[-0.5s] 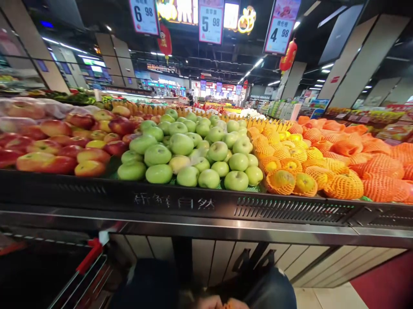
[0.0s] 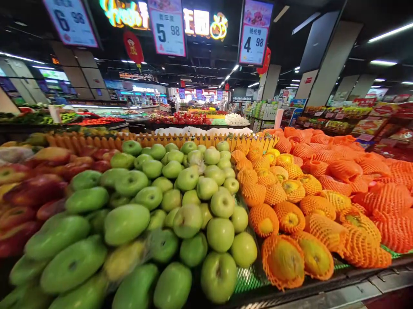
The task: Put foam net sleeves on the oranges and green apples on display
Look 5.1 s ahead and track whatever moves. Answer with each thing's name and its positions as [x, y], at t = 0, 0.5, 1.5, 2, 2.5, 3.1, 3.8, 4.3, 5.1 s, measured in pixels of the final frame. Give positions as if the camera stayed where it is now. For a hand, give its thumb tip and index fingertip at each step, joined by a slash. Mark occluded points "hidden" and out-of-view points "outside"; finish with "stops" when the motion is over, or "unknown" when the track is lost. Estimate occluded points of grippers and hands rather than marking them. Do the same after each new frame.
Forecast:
orange foam net sleeve: hidden [370, 250] [242, 212] [290, 201] [300, 198] [307, 196] [327, 207] stops
yellowish orange: hidden hidden [275, 142] [311, 181] [328, 159] [325, 156] [322, 154] stops

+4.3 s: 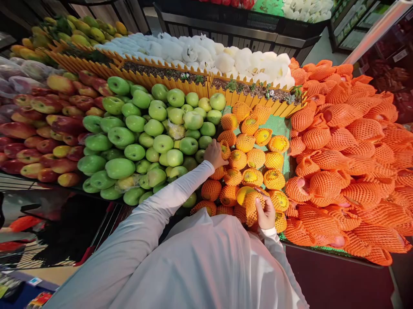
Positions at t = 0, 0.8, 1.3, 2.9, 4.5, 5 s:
orange foam net sleeve: [252, 207] [251, 209] [251, 209] [249, 211] [241, 201] [242, 204]
yellowish orange: [244, 196] [244, 196] [244, 196] [244, 196] [243, 201] [246, 208]
left hand: [227, 162]/[220, 147] [227, 163]/[228, 165] [226, 166]/[224, 165] unknown
right hand: [256, 199]/[256, 197] [256, 202]/[255, 199] [256, 202]/[255, 199] [257, 200]/[254, 200] [256, 197]/[248, 194] [254, 189]/[250, 189]

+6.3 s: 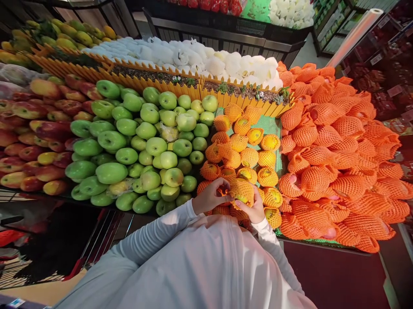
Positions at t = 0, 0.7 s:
left hand: [237, 199]/[229, 190] [228, 196]/[221, 195]

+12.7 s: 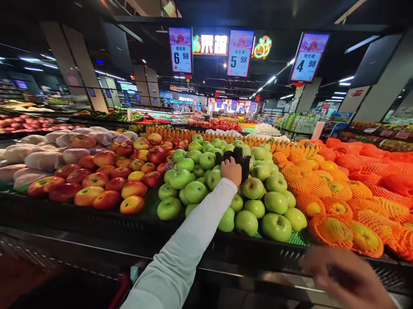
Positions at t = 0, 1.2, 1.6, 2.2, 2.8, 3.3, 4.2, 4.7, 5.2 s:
black foam net sleeve: [237, 160] [262, 155] [264, 148] [252, 157] [250, 151] [259, 153] [257, 164] [257, 173] [255, 178]
black foam net sleeve: [229, 160] [229, 169] [243, 172] [224, 168] stops
left hand: [238, 168]/[237, 168] [244, 168]/[252, 166] [230, 158]/[225, 156] [245, 160]/[248, 158] [243, 153]/[239, 155] [246, 162]/[245, 157] [253, 161]/[248, 155] [241, 157]/[247, 157] [241, 176]/[241, 176]
right hand: [304, 270]/[300, 259] [263, 153]/[264, 145] [275, 150]/[273, 153] [252, 169]/[256, 153] [251, 163]/[262, 159] [272, 155]/[281, 158] [265, 157]/[256, 156] [251, 164]/[259, 170] [252, 173]/[252, 176]

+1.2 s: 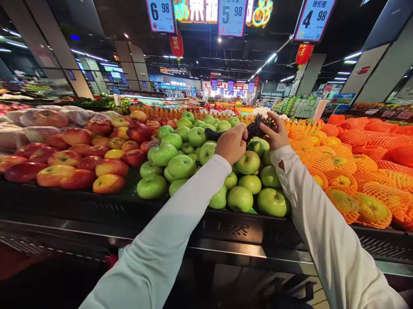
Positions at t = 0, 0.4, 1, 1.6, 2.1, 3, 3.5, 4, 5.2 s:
black foam net sleeve: [259, 125] [261, 118] [247, 126] [245, 118] [255, 122] [253, 134] [253, 146] [251, 151] [240, 148]
black foam net sleeve: [218, 136] [236, 142] [212, 135] stops
left hand: [238, 141]/[247, 138] [221, 130]/[216, 129] [238, 131]/[242, 129] [236, 121]/[232, 124] [240, 134]/[238, 126] [248, 131]/[243, 124] [234, 127]/[242, 127] [235, 151]/[236, 152] [232, 153]/[233, 152]
right hand: [260, 123]/[261, 115] [274, 118]/[272, 124] [247, 139]/[252, 123] [246, 133]/[258, 130] [271, 125]/[281, 128] [262, 121]/[251, 125] [247, 136]/[255, 144] [247, 143]/[247, 149] [241, 156]/[253, 159]

